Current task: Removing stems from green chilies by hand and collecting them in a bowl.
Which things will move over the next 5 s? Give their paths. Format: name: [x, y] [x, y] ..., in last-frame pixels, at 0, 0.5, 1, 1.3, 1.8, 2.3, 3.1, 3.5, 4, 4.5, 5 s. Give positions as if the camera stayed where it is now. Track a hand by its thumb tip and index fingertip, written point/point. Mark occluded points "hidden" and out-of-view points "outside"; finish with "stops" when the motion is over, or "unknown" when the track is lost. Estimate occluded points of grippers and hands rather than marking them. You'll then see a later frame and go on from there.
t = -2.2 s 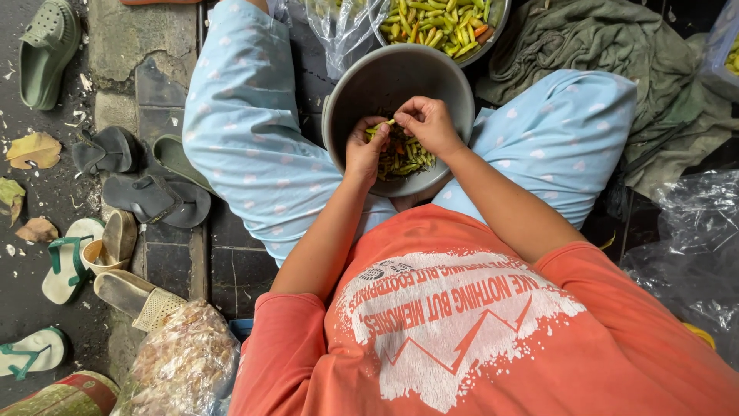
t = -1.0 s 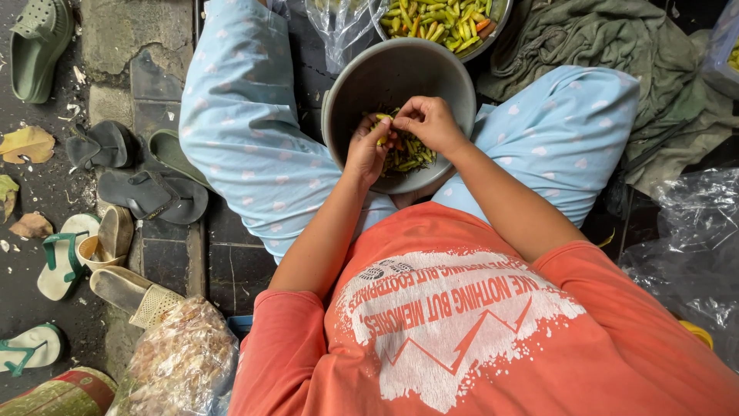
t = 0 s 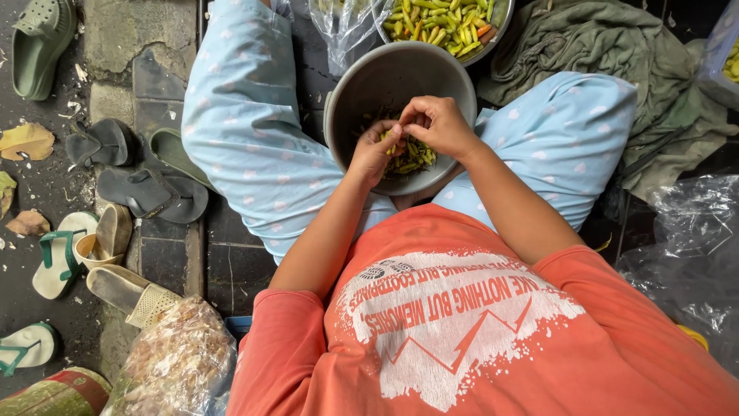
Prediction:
left hand: [399, 127]/[400, 125] [376, 122]/[378, 120] [393, 122]/[395, 123] [400, 126]/[399, 124] [377, 115]/[379, 117] [393, 121]/[395, 125] [369, 111]/[370, 108] [389, 120]/[390, 119] [400, 130]/[404, 123] [379, 118]/[377, 113] [393, 123]/[394, 127]
right hand: [403, 130]/[400, 123] [411, 139]/[405, 128] [393, 122]/[395, 114] [402, 110]/[403, 114] [408, 144]/[411, 137] [393, 116]/[400, 121] [392, 129]/[389, 119] [391, 118]/[394, 108] [415, 111]/[406, 110] [407, 124]/[403, 113] [390, 124]/[394, 120]

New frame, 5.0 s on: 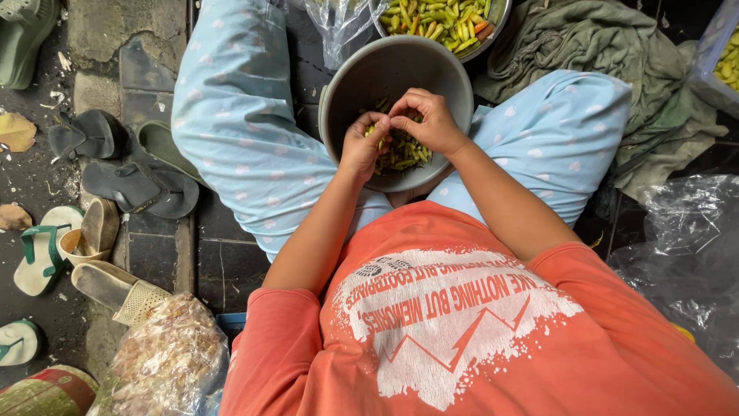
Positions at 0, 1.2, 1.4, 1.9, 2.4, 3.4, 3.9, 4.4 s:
left hand: [388, 118]/[389, 122] [362, 107]/[363, 111] [359, 104]/[363, 105] [357, 104]/[367, 107] [368, 109]/[372, 105] [382, 113]/[382, 112] [366, 109]/[369, 103] [384, 115]/[387, 110]
right hand: [386, 119]/[390, 115] [396, 151]/[387, 113] [389, 134]/[385, 110] [408, 105]/[403, 100] [405, 125]/[403, 114] [387, 111]/[388, 114] [397, 130]/[386, 124] [386, 112]/[391, 104]

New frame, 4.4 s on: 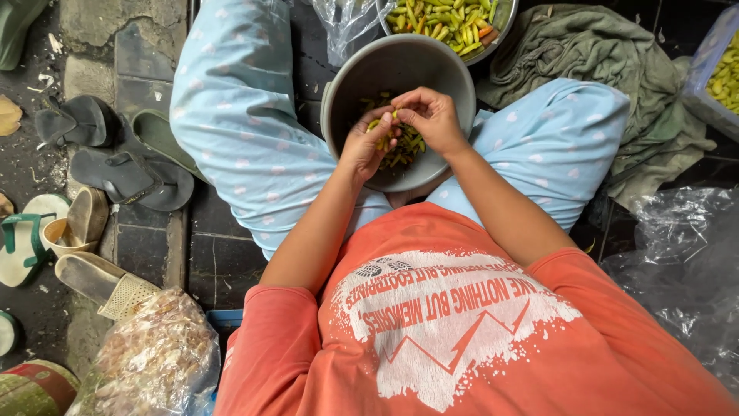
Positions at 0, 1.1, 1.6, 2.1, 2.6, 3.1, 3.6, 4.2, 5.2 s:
handful of green chilies: [381, 128] [383, 127] [412, 102] hidden hidden hidden hidden hidden hidden
handful of green chilies: hidden hidden hidden hidden hidden hidden hidden [389, 114] [354, 139]
left hand: [390, 114]/[392, 109] [389, 113]/[393, 108] [418, 77]/[420, 76] unknown
right hand: [393, 110]/[398, 103] [396, 106]/[403, 108] [424, 89]/[421, 82] [419, 90]/[418, 80] [382, 117]/[378, 108] [404, 103]/[402, 91] [397, 118]/[400, 107] [397, 98]/[399, 108] [368, 135]/[369, 129]

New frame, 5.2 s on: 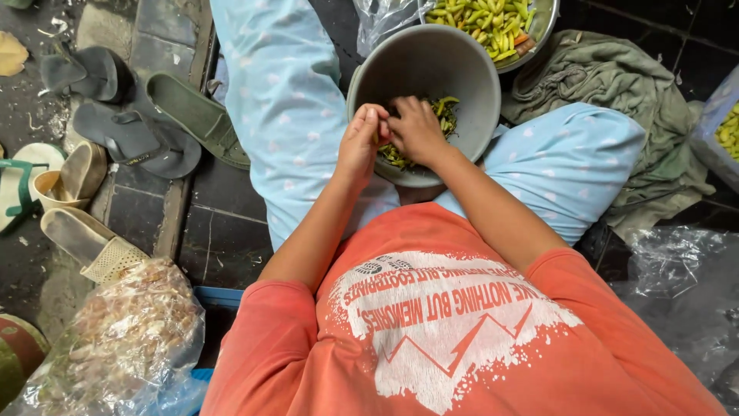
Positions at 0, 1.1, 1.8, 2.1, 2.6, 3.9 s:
handful of green chilies: [378, 133] [402, 119] [387, 106] [388, 107] [397, 112] [403, 119]
left hand: [373, 108]/[384, 114] [421, 117]/[420, 113] [396, 101]/[396, 94] [400, 100]/[399, 95] [413, 104]/[414, 101] [422, 112]/[420, 111]
right hand: [389, 132]/[392, 126] [424, 101]/[426, 113] [420, 112]/[412, 98] [415, 107]/[416, 102] [418, 106]/[420, 108] [425, 102]/[426, 106]

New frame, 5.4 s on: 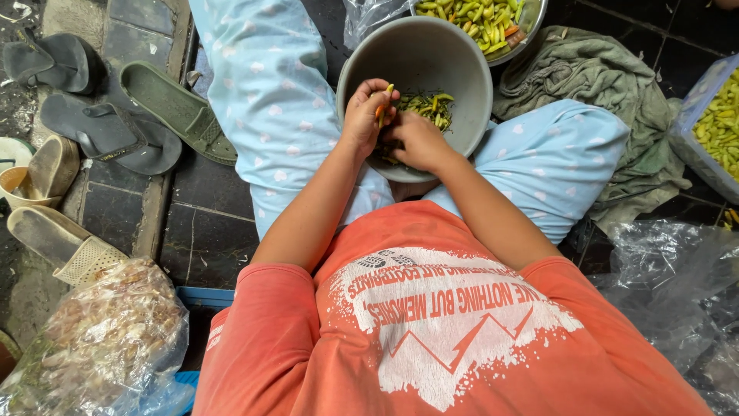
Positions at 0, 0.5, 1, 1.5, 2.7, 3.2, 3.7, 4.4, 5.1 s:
handful of green chilies: [382, 107] [390, 109] [380, 109] [390, 108] [391, 107] [394, 108] [403, 120] [382, 110] [391, 120]
left hand: [390, 93]/[388, 85] [410, 101]/[408, 98] [388, 87]/[387, 88] [411, 102]/[409, 96] [407, 101]/[407, 97] [408, 100]/[409, 97] [418, 115]/[422, 113] [387, 84]/[395, 84] [406, 97]/[407, 96]
right hand: [394, 144]/[390, 136] [411, 91]/[414, 92] [412, 144]/[404, 129] [417, 92]/[420, 89] [408, 97]/[410, 98] [423, 93]/[424, 87] [420, 98]/[420, 108] [416, 127]/[412, 113] [408, 103]/[412, 96]

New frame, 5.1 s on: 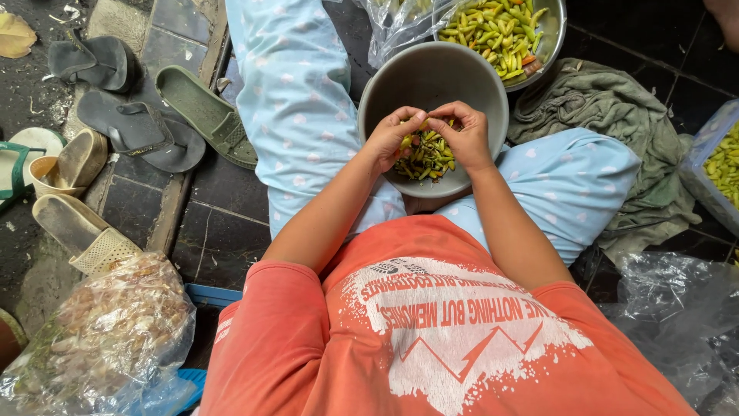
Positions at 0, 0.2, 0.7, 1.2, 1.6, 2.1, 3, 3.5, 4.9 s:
left hand: [424, 114]/[424, 114] [426, 123]/[424, 115] [411, 109]/[420, 106] [417, 114]/[415, 111] [422, 118]/[416, 113] [425, 119]/[424, 119] [414, 107]/[417, 112] [423, 115]/[424, 115] [389, 87]/[389, 63]
right hand: [426, 120]/[430, 113] [429, 116]/[431, 112] [434, 145]/[434, 134] [433, 136]/[435, 132] [429, 128]/[433, 122] [429, 115]/[432, 116] [435, 127]/[436, 117] [432, 114]/[436, 111] [495, 89]/[495, 81]

